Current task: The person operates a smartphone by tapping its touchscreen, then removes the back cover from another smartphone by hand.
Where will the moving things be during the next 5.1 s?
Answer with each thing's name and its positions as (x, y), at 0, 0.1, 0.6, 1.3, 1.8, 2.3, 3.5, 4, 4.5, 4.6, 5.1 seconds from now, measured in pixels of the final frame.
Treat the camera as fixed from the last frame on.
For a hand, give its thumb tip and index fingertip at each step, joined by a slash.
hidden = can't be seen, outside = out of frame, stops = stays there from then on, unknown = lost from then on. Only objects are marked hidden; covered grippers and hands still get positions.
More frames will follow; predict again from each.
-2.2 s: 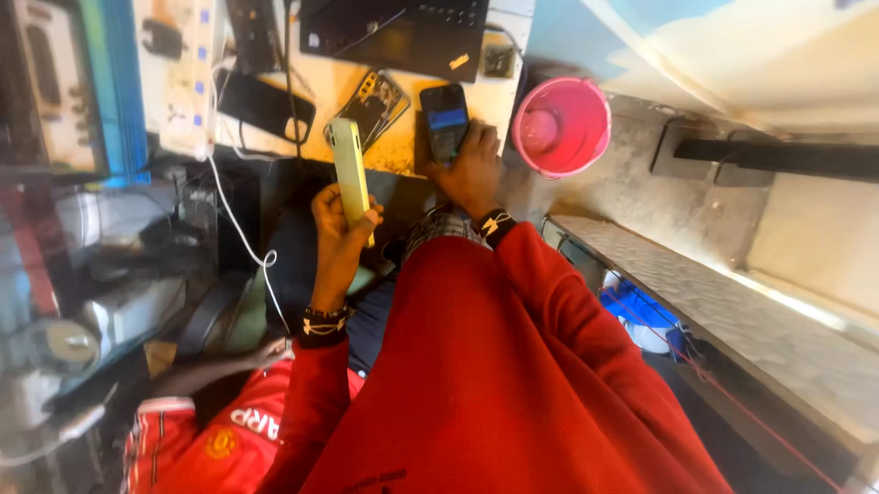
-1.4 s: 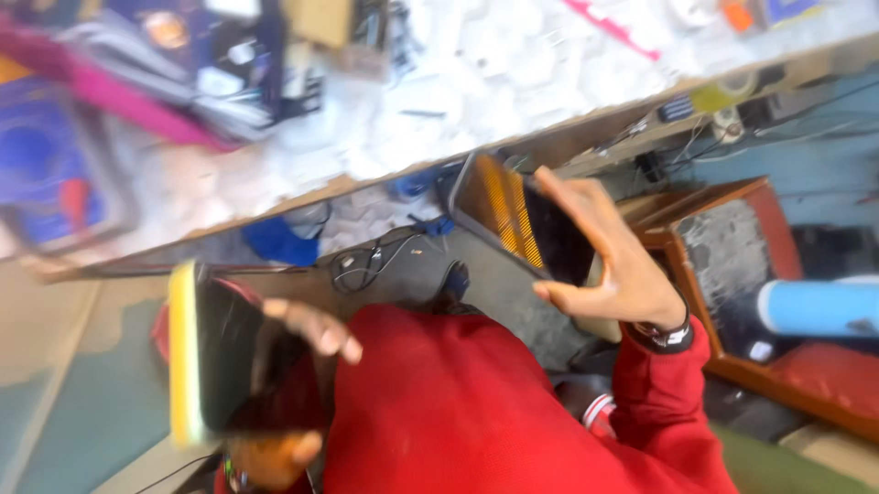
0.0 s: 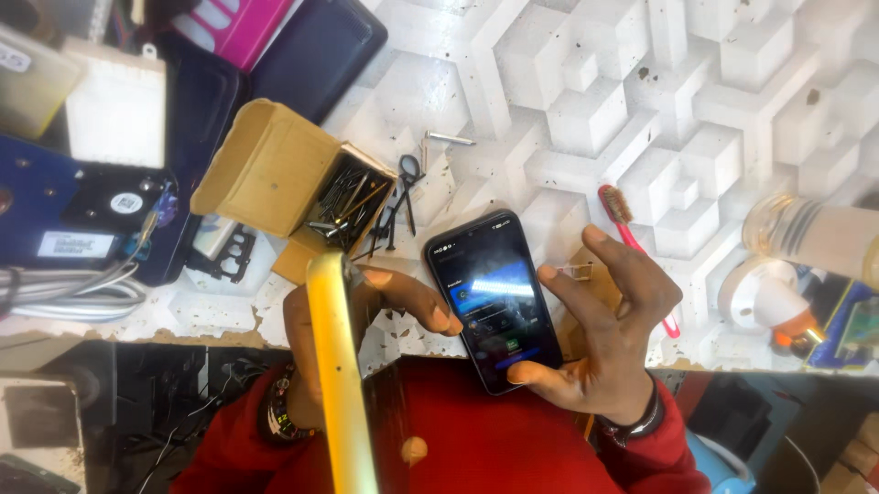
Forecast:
light green Samsung smartphone: (354, 384) (346, 392) (367, 385) (329, 380) (275, 368) (255, 375) (258, 373) (304, 342) (325, 329) (336, 323) (339, 313)
left hand: (405, 428)/(398, 255) (411, 440)/(400, 264) (412, 449)/(406, 288) (375, 367)/(448, 338) (347, 380)/(442, 333) (356, 374)/(440, 335) (377, 356)/(444, 338) (353, 363)/(444, 326) (351, 361)/(438, 327) (449, 305)/(459, 301) (463, 320)/(479, 309)
right hand: (497, 373)/(542, 273) (499, 373)/(543, 273) (533, 366)/(564, 267) (549, 407)/(539, 310) (525, 412)/(528, 306) (556, 451)/(533, 356) (575, 446)/(539, 347) (531, 421)/(526, 309) (570, 489)/(542, 397) (557, 483)/(537, 395) (559, 446)/(550, 356)

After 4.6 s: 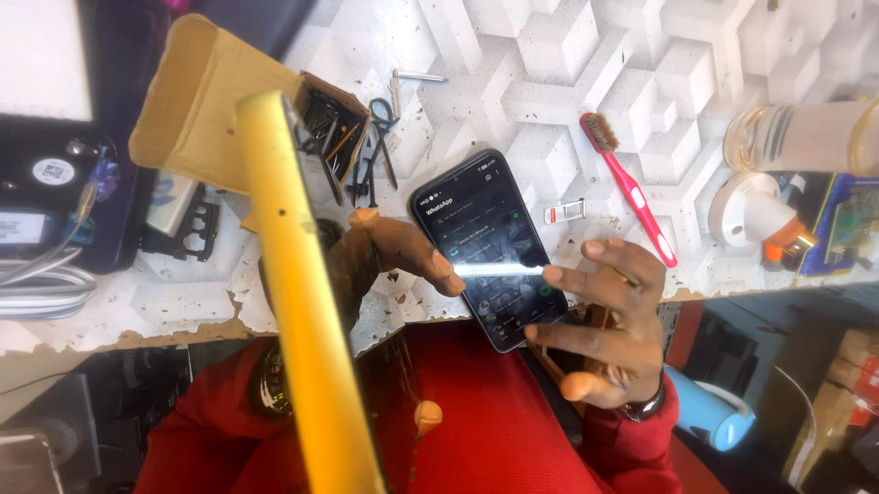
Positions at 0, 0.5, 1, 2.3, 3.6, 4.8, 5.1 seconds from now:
light green Samsung smartphone: (309, 302) (310, 299) (265, 296) (216, 304) (227, 318) (409, 215) (369, 232)
black smartphone: (489, 251) (489, 251) (489, 251) (489, 251) (486, 265) (497, 193) (485, 203)
left hand: (426, 264)/(436, 263) (443, 286)/(456, 276) (429, 277)/(430, 269) (436, 272)/(433, 249) (440, 361)/(375, 241) (451, 360)/(331, 210) (409, 315)/(332, 200)
right hand: (566, 406)/(530, 333) (562, 369)/(538, 290) (574, 391)/(539, 324) (554, 366)/(541, 323) (556, 337)/(556, 285) (507, 347)/(537, 286) (516, 328)/(536, 258)

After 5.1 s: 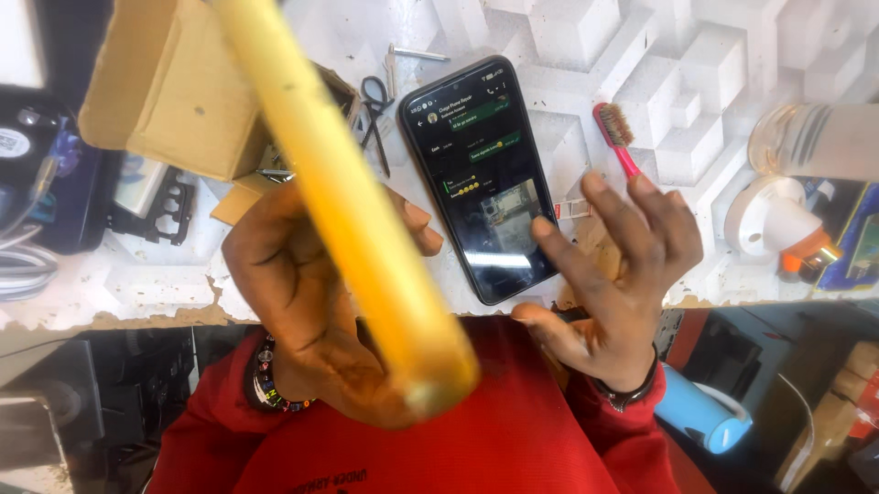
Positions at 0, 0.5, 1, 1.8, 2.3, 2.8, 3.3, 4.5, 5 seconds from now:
light green Samsung smartphone: (350, 206) (366, 257) (353, 255) (411, 278) (618, 172) (338, 314) (251, 341) (415, 453) (321, 404)
black smartphone: (481, 180) (451, 172) stops
left hand: (384, 299)/(315, 168) (364, 332)/(298, 176) (357, 338)/(350, 195) (423, 394)/(329, 186) (551, 327)/(469, 184) (154, 323)/(396, 219) (77, 382)/(275, 275) outside/(420, 403) (245, 455)/(311, 351)
right hand: (508, 316)/(536, 242) (529, 264)/(584, 210) (619, 390)/(562, 305) (598, 356)/(564, 231) (610, 296)/(601, 226) (438, 392)/(411, 331) (412, 423)/(382, 409) (538, 447)/(516, 447) (501, 335)/(524, 312)

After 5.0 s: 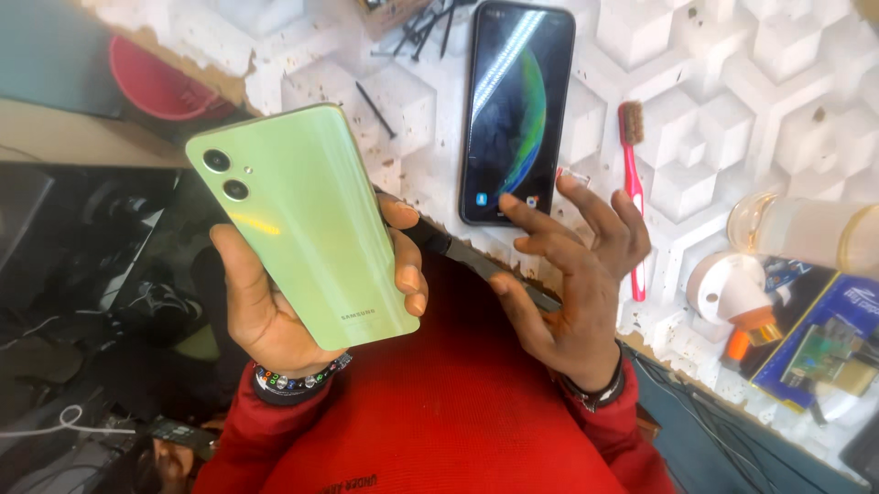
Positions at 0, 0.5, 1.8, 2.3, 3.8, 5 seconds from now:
light green Samsung smartphone: (309, 226) outside outside outside outside hidden
left hand: (206, 233)/(335, 164) outside outside outside outside (350, 97)/(395, 75)
right hand: (492, 268)/(528, 241) (548, 259)/(588, 238) (537, 142)/(566, 147) (493, 174)/(608, 83) (508, 180)/(563, 102) (471, 193)/(583, 64)

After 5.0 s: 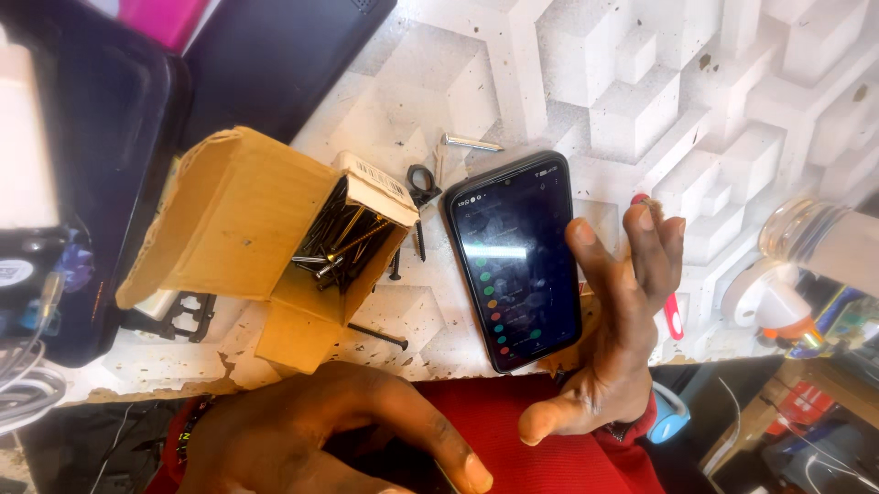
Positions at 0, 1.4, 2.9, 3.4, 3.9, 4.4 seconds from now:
light green Samsung smartphone: hidden outside (299, 376) (274, 424) (266, 411) (418, 442)
left hand: outside outside/(449, 401) (36, 476)/(236, 325) outside/(328, 348) outside/(288, 316) (349, 483)/(441, 376)
right hand: (518, 442)/(620, 262) (552, 405)/(611, 316) outside/(563, 396) outside/(552, 400) outside/(560, 398) outside/(603, 445)

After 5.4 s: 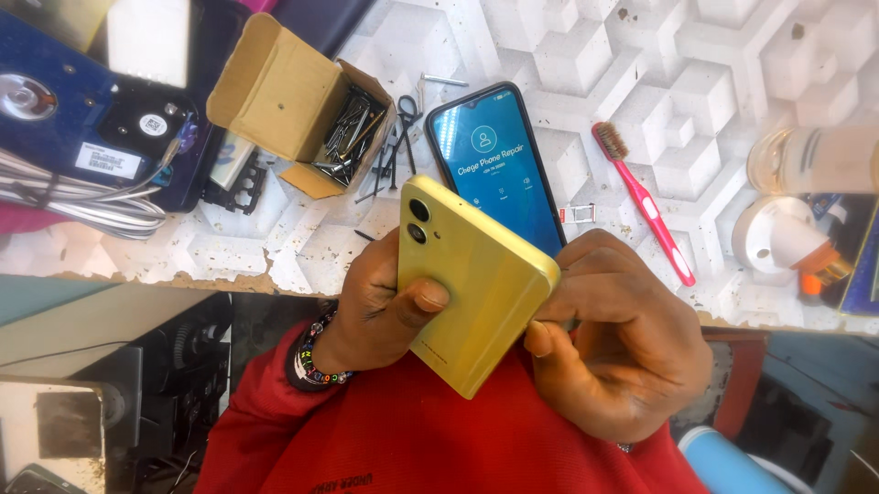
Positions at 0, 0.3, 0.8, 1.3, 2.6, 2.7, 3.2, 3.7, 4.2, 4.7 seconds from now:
light green Samsung smartphone: (470, 281) (462, 274) (458, 279) (476, 287) (460, 303) (466, 304) (427, 290) (408, 293) (444, 198) (441, 182)
left hand: (434, 299)/(466, 248) (423, 293)/(462, 245) (413, 271)/(464, 251) (439, 291)/(474, 258) (416, 301)/(460, 286) (422, 302)/(466, 284) (394, 284)/(446, 274) (367, 265)/(429, 249) (403, 220)/(438, 139) (311, 221)/(503, 138)
right hand: (530, 313)/(543, 300) (558, 312)/(560, 298) (633, 278)/(592, 266) (590, 264)/(596, 248) (541, 309)/(557, 274) (546, 301)/(567, 272) (647, 419)/(638, 395) (706, 231)/(690, 230) (498, 308)/(524, 243) (473, 272)/(498, 218)

